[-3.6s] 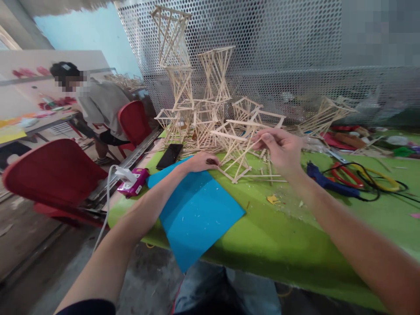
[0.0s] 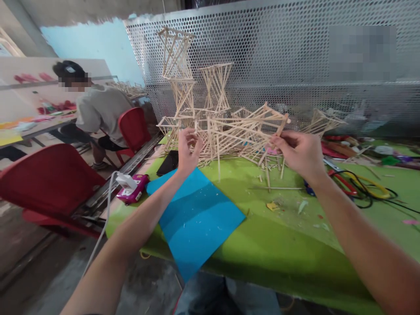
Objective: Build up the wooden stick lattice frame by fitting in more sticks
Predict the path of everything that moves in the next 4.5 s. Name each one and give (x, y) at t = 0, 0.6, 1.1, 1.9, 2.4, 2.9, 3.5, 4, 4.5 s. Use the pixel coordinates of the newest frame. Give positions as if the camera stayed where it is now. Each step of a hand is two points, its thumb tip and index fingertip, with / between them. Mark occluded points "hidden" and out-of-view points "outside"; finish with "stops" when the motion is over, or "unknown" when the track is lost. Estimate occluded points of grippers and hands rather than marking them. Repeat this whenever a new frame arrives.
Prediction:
wooden stick lattice frame: (241, 135) (250, 127) (229, 142) (219, 146) (227, 149) stops
left hand: (201, 140)/(197, 130) (228, 166)/(227, 162) (236, 167)/(235, 164) (228, 169)/(227, 172) (224, 170)/(222, 170) (222, 167)/(223, 166) (237, 185)/(237, 180) (233, 178)/(232, 176) (229, 173)/(232, 169)
right hand: (272, 139)/(270, 139) (277, 148)/(273, 150) (238, 169)/(238, 169) (243, 177)/(245, 179) (251, 169)/(253, 173) (247, 179)/(245, 181) (244, 193)/(238, 183) (237, 191)/(233, 177) (244, 192)/(235, 174)

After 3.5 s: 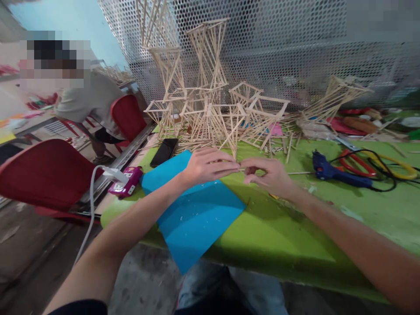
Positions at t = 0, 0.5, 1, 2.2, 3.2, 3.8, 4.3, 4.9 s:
left hand: (235, 173)/(235, 167) (231, 165)/(231, 163) (226, 160)/(230, 155) (225, 161)/(225, 160) (245, 183)/(252, 179) (239, 167)/(235, 168) (229, 156)/(227, 151) (225, 161)/(229, 159)
right hand: (242, 183)/(237, 171) (235, 180)/(231, 165) (243, 181)/(233, 161) (241, 182)/(229, 162) (243, 186)/(250, 173) (245, 183)/(251, 164) (276, 177)/(235, 157) (252, 191)/(227, 161)

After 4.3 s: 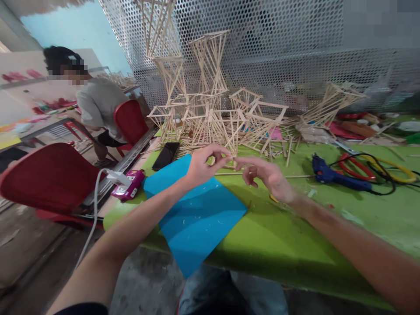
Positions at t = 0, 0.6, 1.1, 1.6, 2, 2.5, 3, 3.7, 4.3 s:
left hand: (230, 160)/(228, 155) (226, 164)/(230, 163) (226, 162)/(229, 163) (225, 161)/(232, 158) (225, 165)/(229, 164) (225, 167)/(229, 165) (224, 158)/(227, 157) (227, 155)/(229, 155) (242, 170)/(234, 159)
right hand: (276, 180)/(236, 161) (253, 194)/(228, 164) (257, 200)/(230, 165) (254, 196)/(232, 159) (248, 199)/(228, 166) (247, 198)/(226, 167) (261, 182)/(228, 158) (240, 185)/(231, 165) (247, 172)/(241, 170)

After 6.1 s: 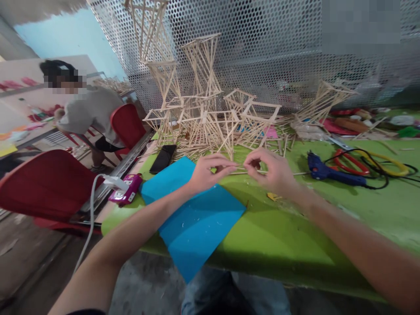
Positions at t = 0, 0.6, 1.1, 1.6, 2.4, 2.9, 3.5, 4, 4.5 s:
wooden stick lattice frame: (222, 136) (222, 137) (229, 139) (231, 143) (229, 143) (229, 143) (226, 144) stops
thin wooden stick: hidden (237, 168) (244, 159) (244, 154) (232, 144) (231, 143) (237, 159) (243, 178) (230, 154)
left hand: (235, 169)/(237, 165) (217, 164)/(215, 163) (216, 161)/(214, 162) (218, 163)/(220, 162) (220, 170)/(219, 168) (218, 170)/(219, 168) (214, 169)/(215, 168) stops
right hand: (245, 166)/(245, 167) (249, 168)/(249, 167) (251, 159)/(251, 159) (252, 150)/(249, 152) (231, 135)/(233, 144) (243, 119)/(244, 121) (243, 130)/(231, 122) (251, 171)/(251, 161) (241, 145)/(245, 146)

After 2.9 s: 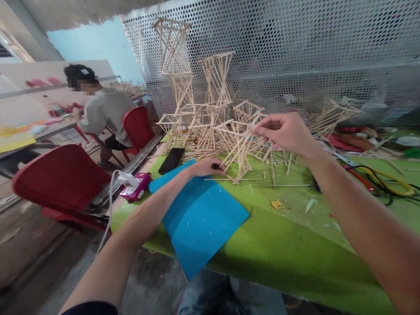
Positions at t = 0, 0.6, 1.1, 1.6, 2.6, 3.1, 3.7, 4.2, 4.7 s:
wooden stick lattice frame: (236, 151) (234, 151) (234, 149) (233, 150) (228, 152) stops
thin wooden stick: (239, 151) (244, 166) (248, 185) (238, 161) (234, 152) stops
left hand: (224, 175)/(225, 173) (221, 174)/(221, 173) (220, 174)/(220, 173) (219, 175)/(221, 173) (216, 173)/(218, 173) (216, 175)/(218, 174) (215, 176)/(218, 174) (215, 177)/(220, 173) (221, 173)/(223, 171)
right hand: (253, 130)/(253, 132) (252, 140)/(242, 132) (257, 179)/(257, 169) (249, 154)/(253, 154) (246, 140)/(240, 132) (248, 136)/(241, 137) (246, 136)/(241, 137) (249, 136)/(241, 137) (251, 134)/(242, 135)

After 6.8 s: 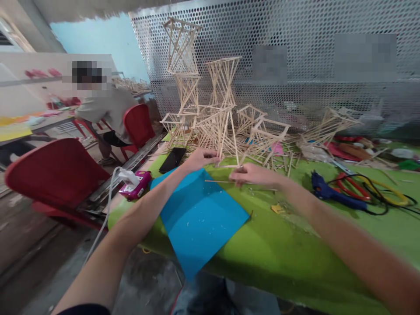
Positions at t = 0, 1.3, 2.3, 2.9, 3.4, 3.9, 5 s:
wooden stick lattice frame: (220, 136) (232, 156) stops
left hand: (221, 161)/(219, 164) (221, 173)/(222, 173) stops
right hand: (231, 180)/(234, 181) (245, 142)/(242, 143) (258, 133)/(257, 135) (251, 139)/(249, 139) (247, 138)/(251, 132) (247, 139)/(241, 137) (247, 138)/(243, 129)

